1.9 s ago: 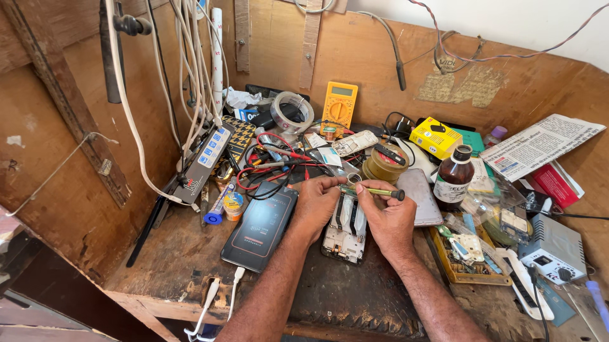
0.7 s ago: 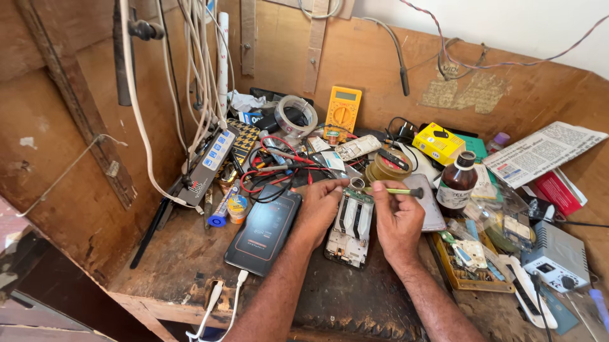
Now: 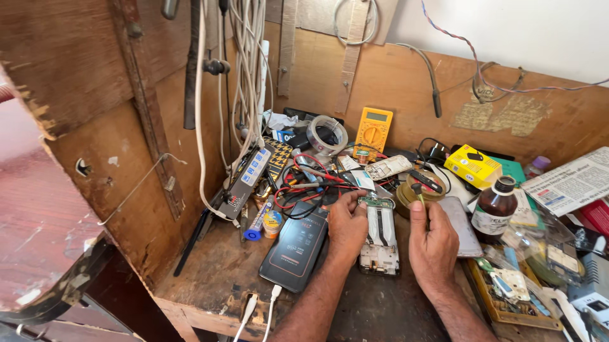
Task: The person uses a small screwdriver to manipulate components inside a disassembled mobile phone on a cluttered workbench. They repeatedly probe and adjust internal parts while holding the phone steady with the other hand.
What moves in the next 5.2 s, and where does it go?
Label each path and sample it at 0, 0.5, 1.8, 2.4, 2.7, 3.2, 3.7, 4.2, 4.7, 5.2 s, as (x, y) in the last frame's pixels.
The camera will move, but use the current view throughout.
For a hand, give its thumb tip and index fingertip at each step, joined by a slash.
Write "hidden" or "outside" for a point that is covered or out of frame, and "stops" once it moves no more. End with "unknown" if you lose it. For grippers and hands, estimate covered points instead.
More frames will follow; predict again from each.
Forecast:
small green screwdriver: (420, 197) (401, 225) (407, 243) stops
disassembled mobile phone: (380, 236) (373, 244) (373, 244) (373, 244) (373, 244) (373, 244) (373, 244) (387, 249) (372, 206) (373, 205)
black tweezers: hidden hidden hidden hidden hidden hidden (430, 207) (437, 218) (457, 220) (459, 223)
left hand: (364, 205)/(365, 195) (362, 204)/(360, 192) (206, 263)/(197, 252) (201, 278)/(200, 270) (198, 259)/(197, 241) (244, 293)/(249, 256) (362, 198)/(354, 203) (395, 231)/(349, 198) (370, 196)/(364, 189) (334, 178)/(351, 174)
right hand: (416, 204)/(418, 209) (403, 232)/(404, 224) (334, 226)/(343, 215) (285, 264)/(288, 251) (294, 262)/(295, 251) (289, 272)/(302, 236) (418, 206)/(418, 207) (445, 210)/(442, 213) (450, 210)/(447, 214) (456, 213)/(449, 211)

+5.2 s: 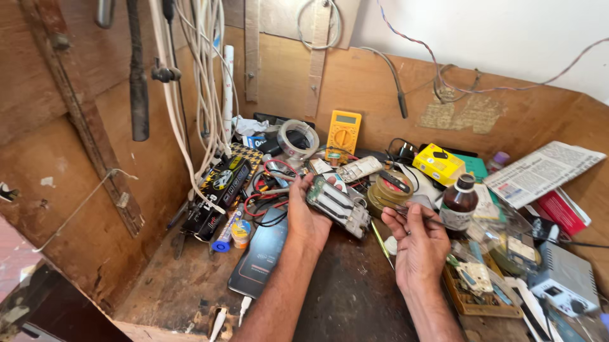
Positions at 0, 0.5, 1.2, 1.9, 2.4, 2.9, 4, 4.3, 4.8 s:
disassembled mobile phone: (338, 205) (331, 207) (325, 200) (326, 201) (326, 200) (327, 201) (348, 219) (349, 219) (349, 225)
black tweezers: (419, 217) (373, 213) (350, 214) (345, 215) (345, 215) (347, 217) (373, 207) (373, 204) (397, 173)
left hand: (299, 180)/(316, 175) (293, 186)/(311, 176) (300, 187)/(312, 176) (300, 187)/(312, 175) (300, 187)/(312, 175) (302, 185)/(313, 177) (335, 197)/(329, 180) (332, 196)/(331, 181) (333, 196)/(334, 187)
right hand: (416, 207)/(410, 206) (354, 212)/(355, 205) (329, 212)/(331, 205) (325, 214)/(326, 206) (325, 214)/(326, 206) (327, 214)/(326, 207) (355, 202)/(357, 195) (354, 200)/(354, 194) (389, 167)/(377, 174)

